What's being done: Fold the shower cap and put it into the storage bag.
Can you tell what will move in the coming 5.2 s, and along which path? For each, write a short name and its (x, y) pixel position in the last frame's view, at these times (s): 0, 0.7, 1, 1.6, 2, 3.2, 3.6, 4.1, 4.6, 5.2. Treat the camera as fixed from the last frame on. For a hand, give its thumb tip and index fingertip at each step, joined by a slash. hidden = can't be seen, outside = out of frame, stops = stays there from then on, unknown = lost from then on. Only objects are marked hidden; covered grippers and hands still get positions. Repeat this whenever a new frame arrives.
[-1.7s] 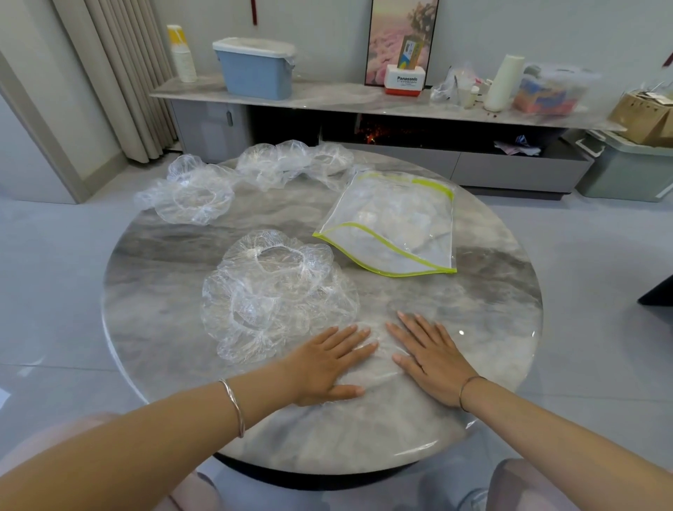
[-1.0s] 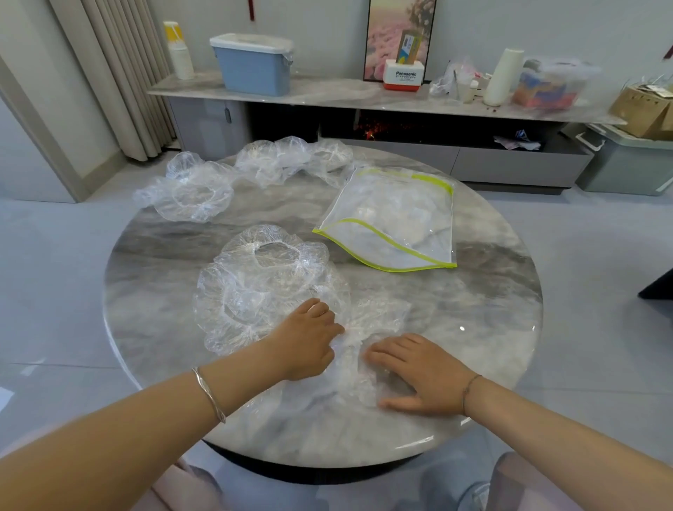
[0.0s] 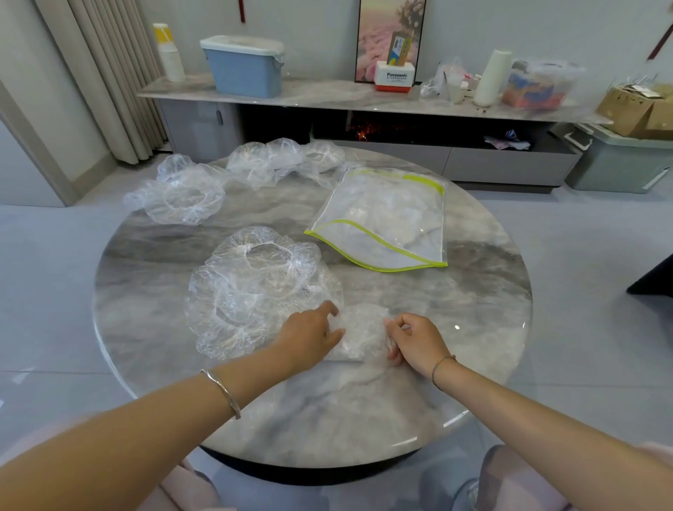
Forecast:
clear plastic shower cap: (363, 332) (363, 331) (366, 332) (363, 340) (363, 342) (360, 336) (362, 343) (362, 339) (373, 272) hidden
left hand: (343, 324)/(338, 311) (361, 344)/(359, 309) (364, 359)/(355, 352) (355, 328)/(351, 322) (350, 343)/(359, 319) (325, 355)/(360, 335) (356, 337)/(350, 337) (349, 313)/(347, 298) (329, 245)/(316, 221) (324, 219)/(328, 212)
right hand: (385, 320)/(392, 341) (369, 345)/(362, 323) (372, 362)/(368, 321) (369, 343)/(378, 344) (369, 340)/(382, 340) (365, 372)/(359, 337) (363, 337)/(372, 327) (360, 332)/(373, 333) (374, 284)/(387, 279) (360, 237)/(372, 233)

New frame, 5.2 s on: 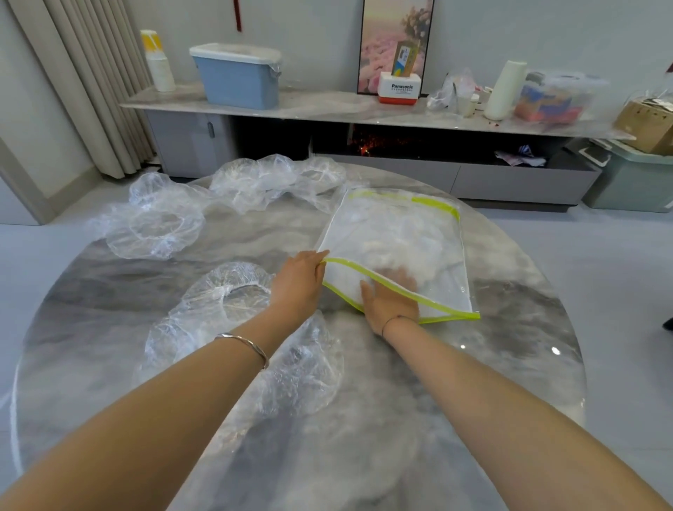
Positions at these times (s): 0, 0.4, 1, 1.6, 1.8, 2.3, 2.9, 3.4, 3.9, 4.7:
clear plastic shower cap: hidden hidden hidden (323, 403) (316, 396) (287, 398) (251, 380) (341, 384) (361, 393) (358, 408)
left hand: (320, 258)/(326, 246) (321, 293)/(312, 258) (313, 378)/(318, 369) (302, 449)/(307, 373) (301, 371)/(290, 377) (272, 366)/(260, 340) (234, 301)/(239, 299) (324, 425)/(317, 387) (310, 385)/(314, 399) (336, 444)/(350, 372)
right hand: (365, 278)/(378, 270) (365, 306)/(376, 281) (372, 405)/(364, 350) (371, 421)/(336, 399) (378, 395)/(330, 377) (304, 430)/(294, 383) (278, 368)/(286, 331) (391, 404)/(384, 398) (405, 385)/(412, 382) (388, 443)/(369, 366)

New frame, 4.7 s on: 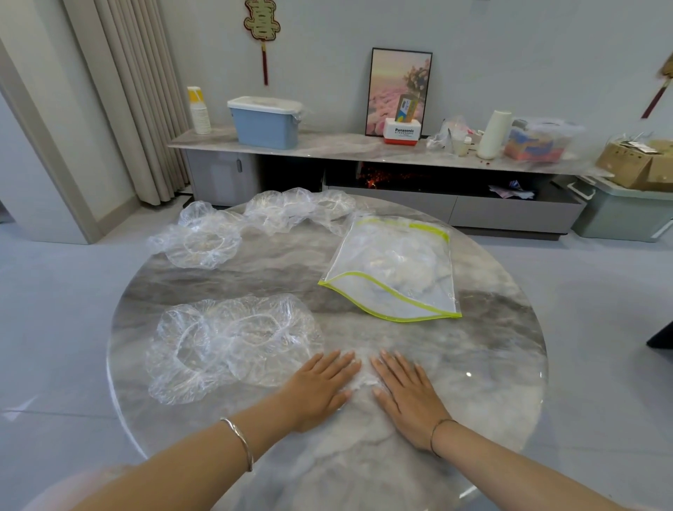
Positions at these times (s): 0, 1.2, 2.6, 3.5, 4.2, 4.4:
left hand: (349, 392)/(358, 353) (335, 366)/(327, 367) (344, 362)/(343, 355) (332, 393)/(354, 370) (325, 383)/(349, 363) (336, 388)/(348, 366)
right hand: (386, 391)/(374, 350) (380, 366)/(378, 377) (366, 382)/(368, 367) (382, 368)/(382, 360) (354, 401)/(351, 374) (358, 383)/(358, 380)

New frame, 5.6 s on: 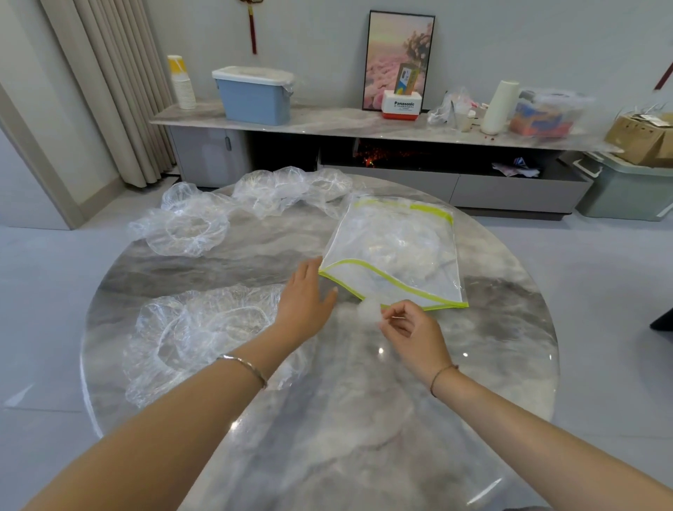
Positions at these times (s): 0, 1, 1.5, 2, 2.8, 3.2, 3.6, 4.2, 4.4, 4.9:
clear plastic shower cap: (252, 327) (252, 327) (301, 333) (343, 337) (362, 367) (358, 353) (359, 360) (359, 352) (360, 356) (382, 382)
left hand: (335, 285)/(320, 254) (336, 282)/(328, 252) (326, 397)/(337, 353) (339, 401)/(330, 346) (322, 368)/(322, 370) (362, 394)/(366, 350) (362, 403)/(357, 355) (354, 368)/(349, 342) (352, 360)/(347, 347) (361, 389)/(364, 379)
right hand: (381, 324)/(386, 319) (374, 290)/(371, 269) (377, 364)/(371, 318) (370, 358)/(355, 346) (402, 366)/(411, 375) (378, 371)/(369, 346) (382, 406)/(366, 353) (380, 356)/(378, 363) (369, 384)/(364, 357) (396, 400)/(389, 393)

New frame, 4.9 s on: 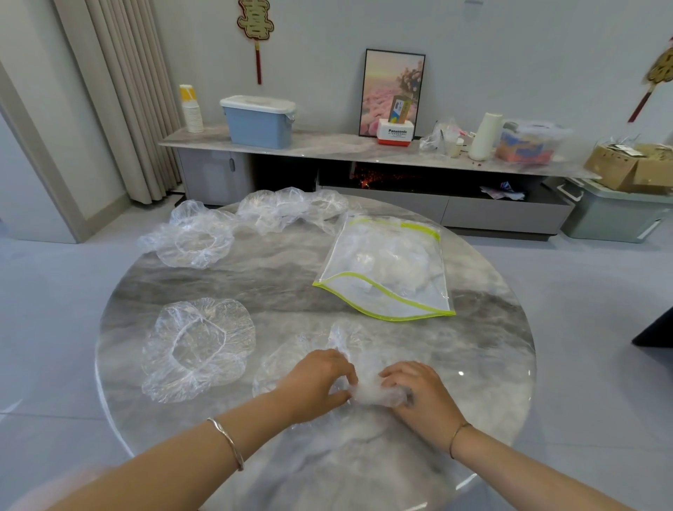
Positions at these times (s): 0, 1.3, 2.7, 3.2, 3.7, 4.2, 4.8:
clear plastic shower cap: (373, 386) (384, 382) (391, 381) (370, 366) (370, 369) (366, 365) hidden
left hand: (353, 389)/(356, 380) (379, 393)/(381, 370) (363, 387)/(378, 379) (361, 383)/(369, 366) (361, 364)/(352, 373) (352, 358)/(344, 345) (328, 273)/(331, 259)
right hand: (384, 397)/(378, 393) (389, 382)/(384, 372) (398, 383)/(419, 375) (393, 397)/(369, 375) (372, 358)/(381, 355) (367, 352)/(376, 353) (352, 300)/(338, 281)

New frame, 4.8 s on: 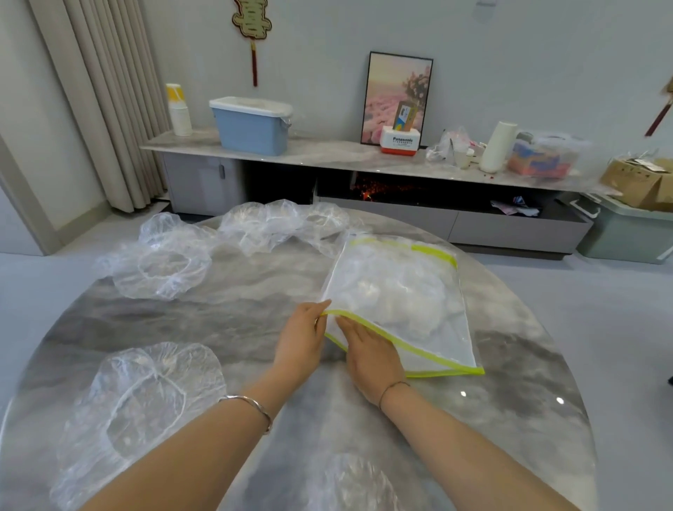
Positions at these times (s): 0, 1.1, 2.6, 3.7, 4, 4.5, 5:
clear plastic shower cap: (352, 485) (352, 485) (340, 419) (348, 433) (344, 435) (345, 410) (349, 427)
left hand: (323, 313)/(327, 294) (358, 446)/(342, 403) (285, 459)/(284, 474) outside/(325, 426) outside/(326, 422) (313, 498)/(322, 444) (319, 454)/(313, 457)
right hand: (353, 348)/(335, 321) (386, 412)/(364, 365) (385, 445)/(389, 481) outside/(341, 499) outside/(343, 495) (369, 461)/(365, 477) (376, 433)/(394, 479)

